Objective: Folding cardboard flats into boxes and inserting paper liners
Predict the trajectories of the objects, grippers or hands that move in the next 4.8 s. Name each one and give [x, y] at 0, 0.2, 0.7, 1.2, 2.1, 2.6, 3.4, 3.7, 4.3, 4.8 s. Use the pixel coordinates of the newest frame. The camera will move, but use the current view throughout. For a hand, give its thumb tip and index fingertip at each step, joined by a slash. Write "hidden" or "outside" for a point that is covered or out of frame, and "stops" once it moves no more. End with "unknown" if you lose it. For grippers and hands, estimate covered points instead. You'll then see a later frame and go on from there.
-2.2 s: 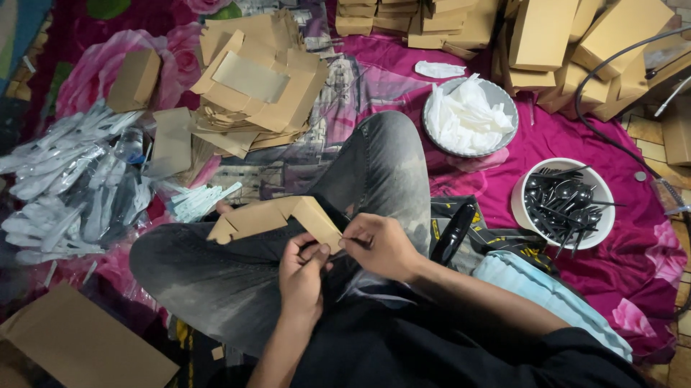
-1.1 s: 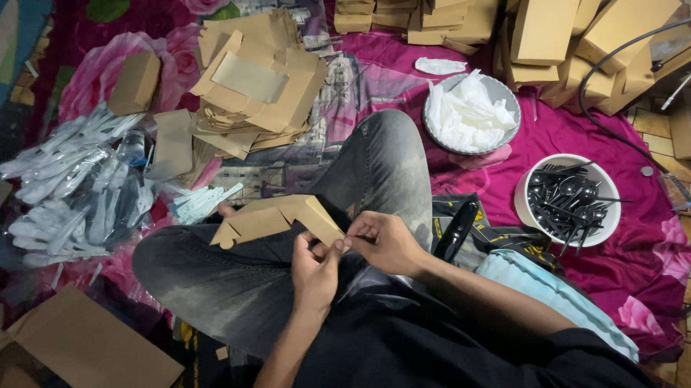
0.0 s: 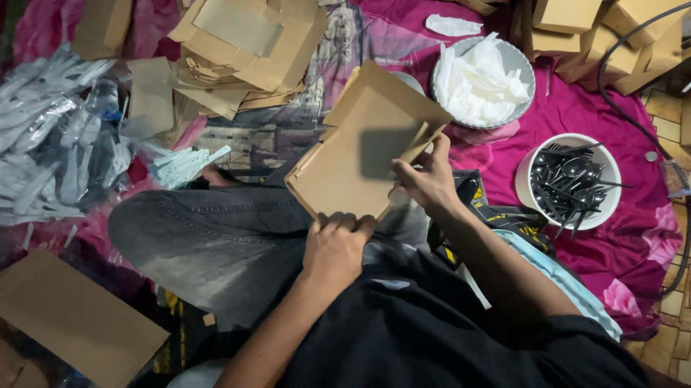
brown cardboard clamshell box: [362, 145] [358, 148] [333, 142] [335, 153] [339, 167] [336, 179] [341, 169] [338, 171] stops
left hand: [360, 235]/[369, 223] [379, 214]/[366, 193] [368, 202]/[362, 171] [357, 203]/[352, 195] [341, 197]/[342, 201] [342, 207]/[335, 202] [352, 206]/[345, 203] [351, 208]/[343, 207] [352, 212]/[348, 213] [355, 212]/[353, 219]
right hand: [393, 159]/[421, 135] [391, 157]/[410, 136] [376, 198]/[389, 153] [362, 208]/[362, 192] [359, 215]/[370, 203] [363, 218]/[364, 206] [365, 206]/[374, 190] [361, 210]/[375, 192] [368, 200]/[382, 193] [367, 203]/[381, 191]

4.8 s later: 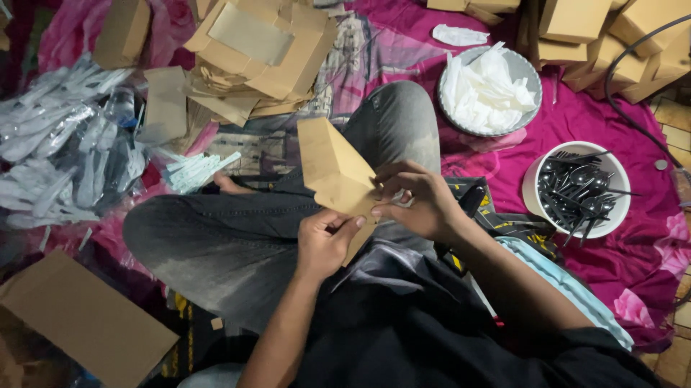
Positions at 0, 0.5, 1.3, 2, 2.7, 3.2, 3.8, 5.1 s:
brown cardboard clamshell box: [341, 182] [342, 181] [342, 177] [343, 175] [360, 166] [358, 176] [362, 174] [367, 175]
left hand: [360, 218]/[358, 225] [359, 219]/[358, 230] [364, 210]/[366, 224] [356, 206]/[352, 215] [376, 209]/[378, 211] [366, 198]/[372, 210] [377, 203]/[375, 210] [386, 211]/[379, 201]
right hand: [372, 209]/[385, 198] [372, 211]/[385, 199] [369, 214]/[382, 205] [373, 204]/[379, 192] [390, 195]/[388, 193] [388, 191]/[392, 181] [390, 199]/[392, 173] [399, 206]/[398, 172]

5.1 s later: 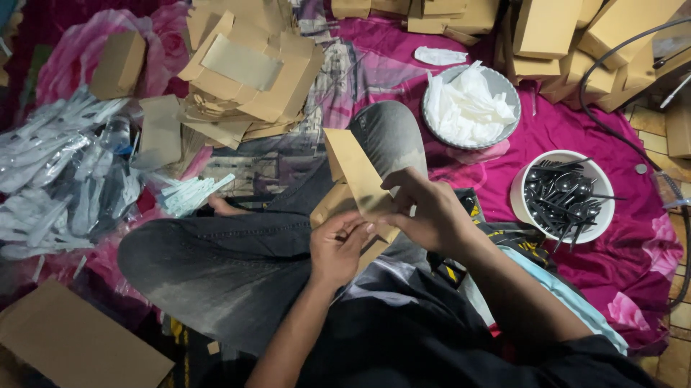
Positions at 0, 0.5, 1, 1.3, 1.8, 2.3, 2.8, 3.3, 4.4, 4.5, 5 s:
brown cardboard clamshell box: [356, 191] [314, 167] [333, 189] [305, 161] [303, 195] [307, 187] [311, 193] [315, 191] stops
left hand: [377, 225]/[369, 215] [382, 228]/[385, 226] [378, 250]/[375, 250] [351, 214]/[337, 175] [344, 197]/[339, 184] [357, 195]/[342, 208] [343, 207]/[341, 197] [345, 210]/[345, 201] [363, 215]/[357, 209] [359, 216]/[355, 212] [361, 219]/[364, 213]
right hand: [388, 220]/[385, 187] [396, 236]/[407, 143] [418, 169]/[418, 138] [383, 195]/[380, 159] [361, 237]/[354, 202] [362, 237]/[369, 223] [368, 217]/[374, 208] [370, 207]/[375, 205] [372, 212]/[379, 206] [374, 216]/[378, 209] [377, 219]/[380, 207]

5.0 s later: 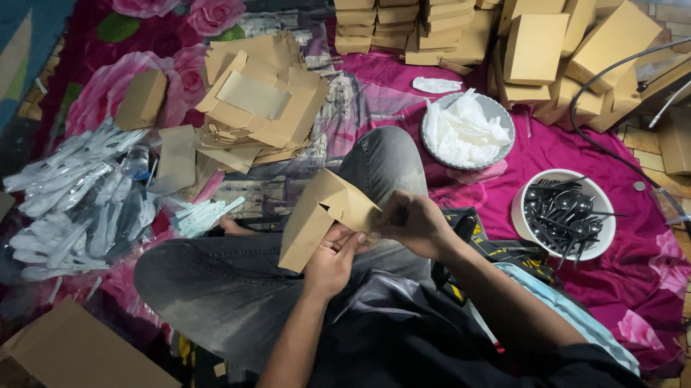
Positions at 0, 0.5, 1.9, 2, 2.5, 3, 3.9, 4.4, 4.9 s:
brown cardboard clamshell box: [324, 211] [322, 212] [329, 229] [333, 224] [318, 217] [319, 196] [322, 204] [322, 203] [330, 214]
left hand: [364, 235]/[366, 229] [351, 232]/[351, 227] [378, 244]/[380, 249] [389, 232]/[374, 233] [334, 233]/[318, 209] [345, 244]/[326, 219] [332, 217]/[302, 178] [355, 228]/[342, 195] [347, 240]/[343, 219]
right hand: [379, 234]/[381, 223] [369, 230]/[365, 205] [368, 221]/[368, 219] [370, 222]/[368, 224] [356, 281]/[357, 202] [352, 249]/[361, 205] [353, 245]/[355, 204] [360, 221]/[356, 210] [356, 232]/[355, 221]

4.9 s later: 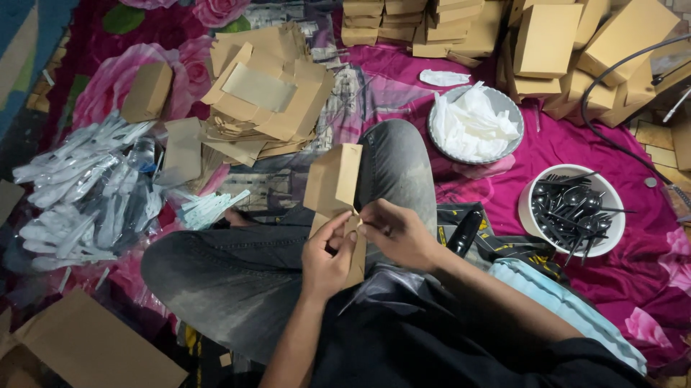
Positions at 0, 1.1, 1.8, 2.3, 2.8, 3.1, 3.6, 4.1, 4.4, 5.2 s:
brown cardboard clamshell box: [336, 208] [348, 213] [353, 208] [351, 210] [336, 208] [336, 208] [337, 213] [332, 212] [326, 232] [326, 229]
left hand: [353, 235]/[349, 213] [362, 243]/[356, 231] [360, 240]/[358, 232] [358, 241]/[358, 232] [349, 233]/[348, 218] [342, 231]/[348, 220] [349, 227]/[338, 215] [347, 227]/[325, 227] [356, 234]/[340, 223] [359, 234]/[338, 216]
right hand: [362, 226]/[361, 215] [369, 242]/[372, 229] [370, 232]/[372, 222] [367, 229]/[367, 220] [369, 231]/[363, 225] [371, 233]/[358, 229] [371, 236]/[360, 234] [366, 226]/[368, 212] [364, 226]/[372, 209] [360, 229]/[367, 213]

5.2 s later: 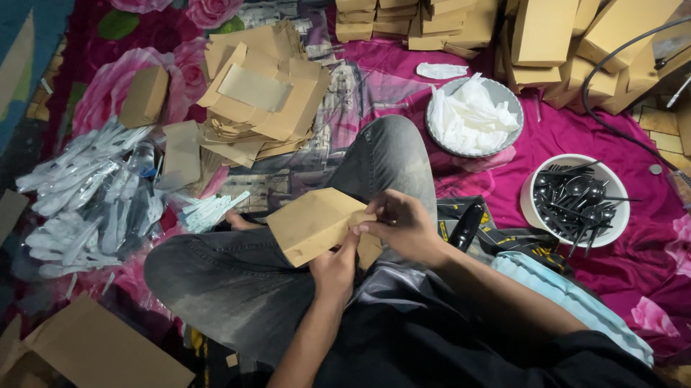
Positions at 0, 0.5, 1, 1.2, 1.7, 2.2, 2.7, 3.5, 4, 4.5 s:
brown cardboard clamshell box: [324, 226] [322, 224] [325, 221] [325, 220] [326, 220] [328, 223] [302, 211] [284, 128] [276, 142] [277, 151]
left hand: [358, 230]/[336, 213] [358, 229]/[346, 216] [357, 227]/[350, 226] [356, 225]/[347, 227] [358, 229]/[351, 231] [358, 231]/[353, 225] [352, 228]/[341, 215] [282, 180]/[292, 171] [271, 172]/[275, 169] [290, 193]/[293, 190]
right hand: [357, 226]/[365, 209] [361, 219]/[367, 209] [364, 224]/[369, 209] [366, 227]/[373, 207] [373, 229]/[379, 216] [370, 227]/[378, 213] [367, 243]/[369, 205] [325, 122]/[323, 105] [327, 125]/[330, 108] [362, 162]/[364, 139]

